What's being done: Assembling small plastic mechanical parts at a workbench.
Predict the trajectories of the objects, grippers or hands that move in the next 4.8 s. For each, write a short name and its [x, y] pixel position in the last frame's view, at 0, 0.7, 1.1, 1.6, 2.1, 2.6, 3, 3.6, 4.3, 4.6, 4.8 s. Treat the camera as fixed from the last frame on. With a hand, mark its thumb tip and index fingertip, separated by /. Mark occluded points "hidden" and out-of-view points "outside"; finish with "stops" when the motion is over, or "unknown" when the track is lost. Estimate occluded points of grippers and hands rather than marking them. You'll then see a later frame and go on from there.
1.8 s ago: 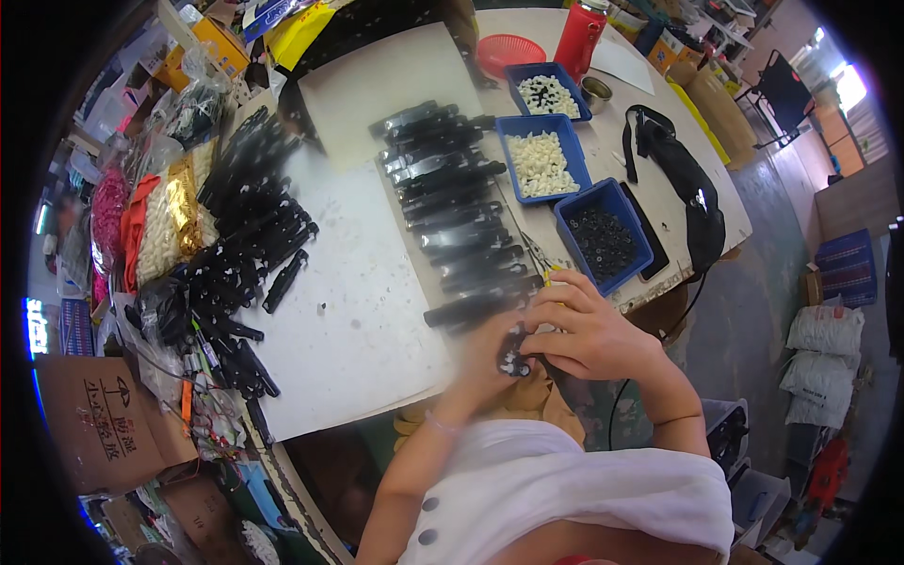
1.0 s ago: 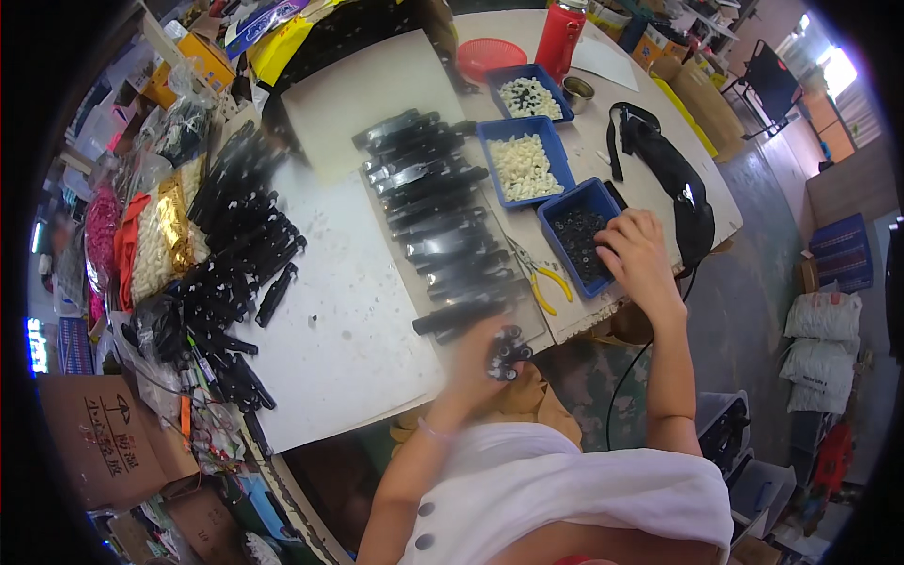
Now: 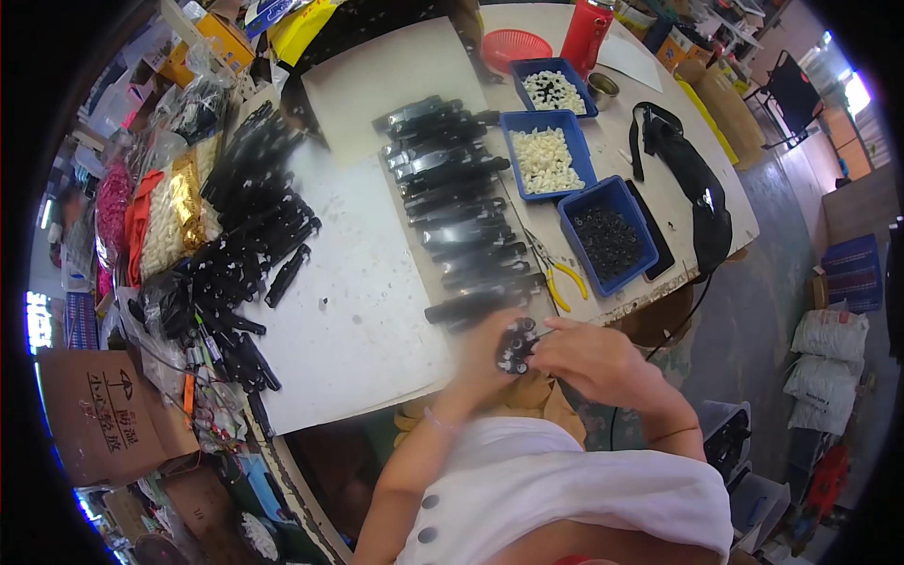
right hand: [550, 364]/[541, 359] [526, 369]/[525, 365] [521, 361]/[522, 359] [520, 364]/[523, 365] [519, 364]/[523, 358] [519, 365]/[521, 359] [525, 365]/[516, 359] [540, 355]/[525, 349] stops

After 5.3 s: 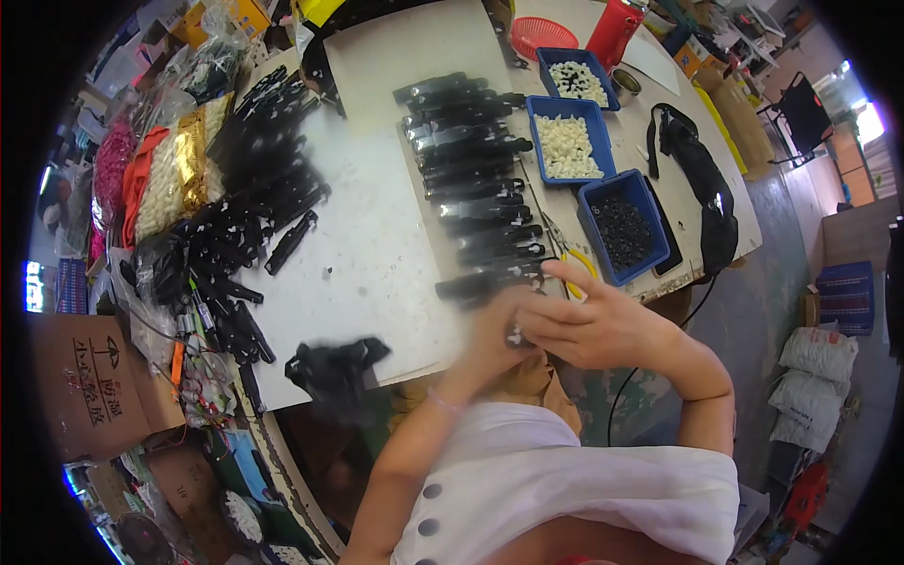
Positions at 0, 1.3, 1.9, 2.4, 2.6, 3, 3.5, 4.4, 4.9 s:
left hand: [539, 342]/[531, 291] [543, 325]/[520, 287] [540, 321]/[521, 289] [545, 344]/[532, 290] [546, 336]/[527, 291] [548, 338]/[523, 299] [542, 328]/[523, 299] stops
right hand: [556, 334]/[541, 326] [532, 346]/[545, 342] [540, 346]/[550, 343] [543, 348]/[547, 345] [537, 355]/[554, 344] [539, 354]/[552, 348] stops

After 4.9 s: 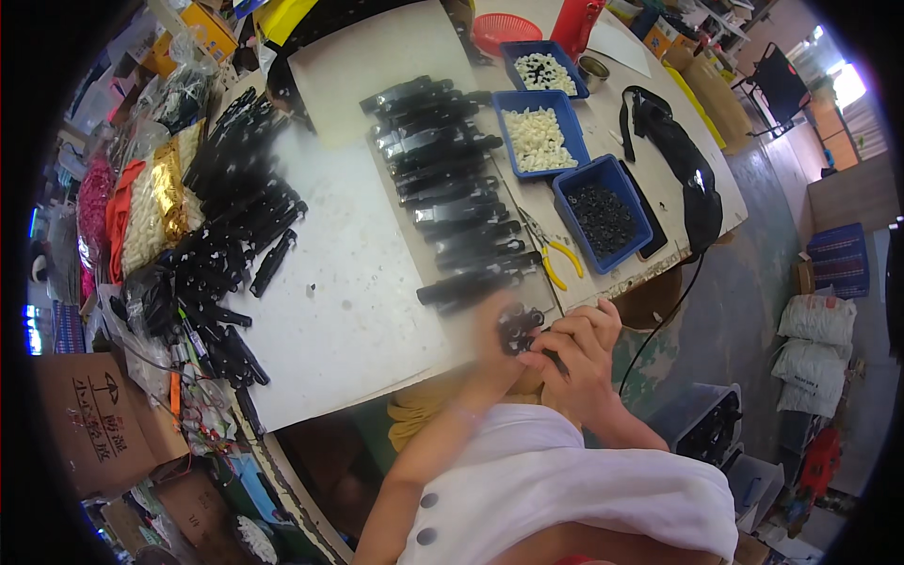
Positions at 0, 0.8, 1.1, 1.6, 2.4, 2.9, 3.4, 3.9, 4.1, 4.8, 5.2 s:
right hand: [526, 357]/[541, 347] [530, 356]/[542, 346] [533, 354]/[542, 345] [529, 358]/[545, 348] [536, 357]/[544, 348] [535, 357]/[543, 344] [535, 356]/[541, 344] [549, 350]/[544, 346] [559, 351]/[542, 344] [542, 153]/[547, 144] [573, 297]/[570, 285]

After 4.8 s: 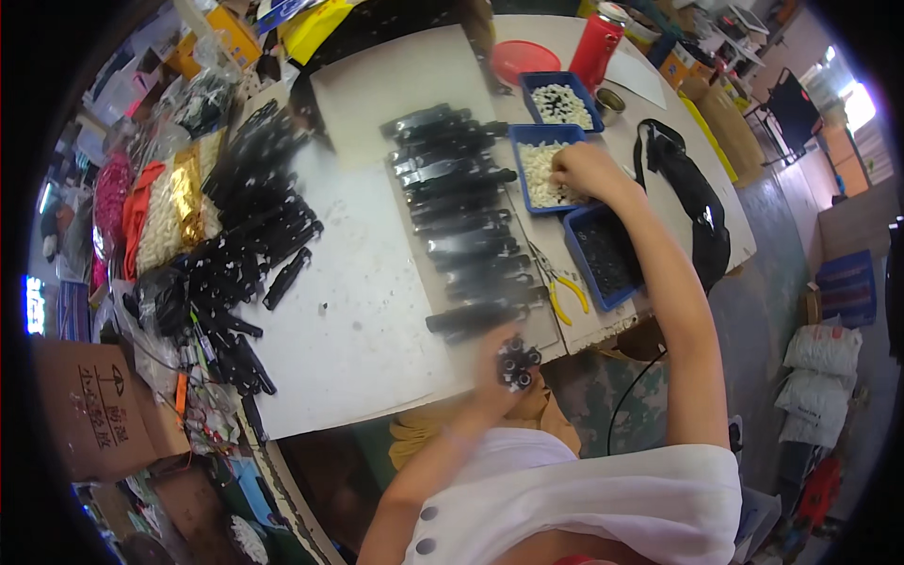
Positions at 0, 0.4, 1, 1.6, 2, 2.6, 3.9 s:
left hand: [534, 355]/[512, 331] [538, 366]/[527, 329] [539, 376]/[526, 332] [534, 362]/[523, 329] [531, 372]/[523, 335] [529, 359]/[511, 325] [540, 369]/[519, 328]
right hand: [556, 185]/[560, 176] [576, 333]/[574, 321] [551, 372]/[551, 359] [566, 376]/[557, 363] [563, 385]/[565, 374] [546, 173]/[559, 171] [528, 350]/[530, 341]

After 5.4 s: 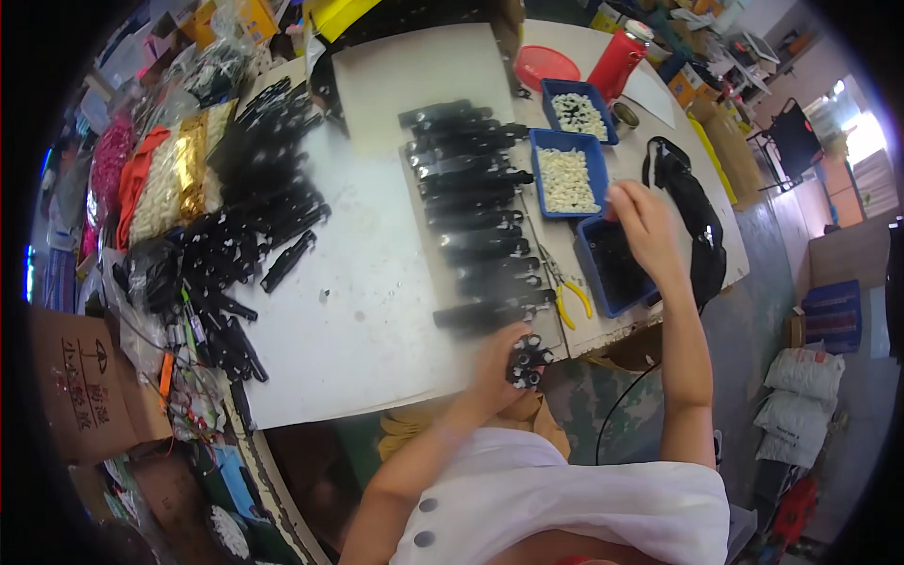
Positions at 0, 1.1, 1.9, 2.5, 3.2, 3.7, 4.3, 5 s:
right hand: [610, 195]/[606, 193] [570, 284]/[561, 274] [538, 367]/[535, 353] [560, 321]/[551, 320] [590, 167]/[589, 159] [556, 387]/[555, 375] [549, 387]/[545, 375] [544, 386]/[551, 378]

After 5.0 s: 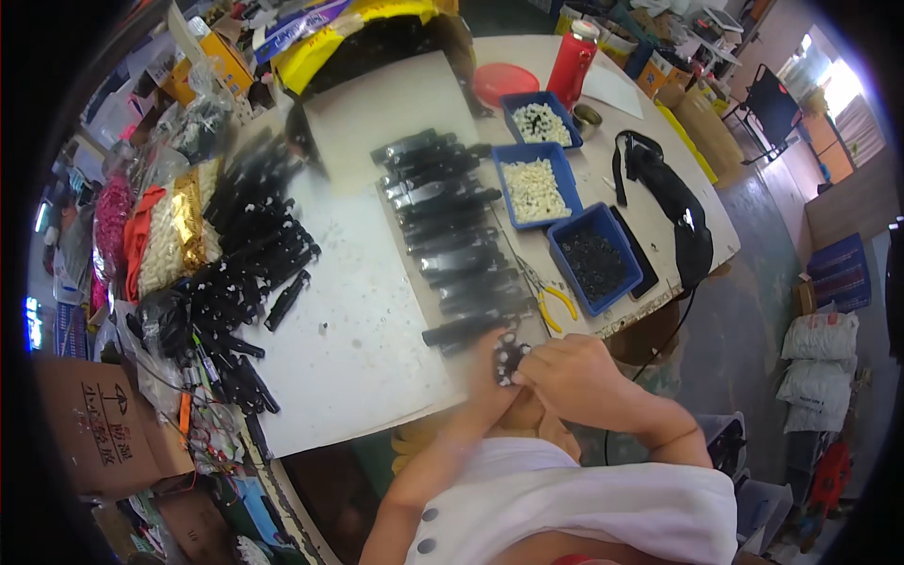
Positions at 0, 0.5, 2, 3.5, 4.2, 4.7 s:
bundle of black plastic tubes: [510, 360] [488, 326] [474, 309] stops
single black plastic tube: hidden hidden [463, 144] [467, 115] [410, 123] [410, 123]
left hand: [528, 375]/[502, 334] [507, 312]/[499, 253] [487, 330]/[469, 275] [429, 301]/[404, 272] [429, 300]/[413, 275] unknown
right hand: [531, 392]/[536, 384] [514, 356]/[522, 331] [496, 279]/[507, 240] [485, 125]/[475, 114] [471, 131]/[450, 120] [469, 141]/[454, 129]

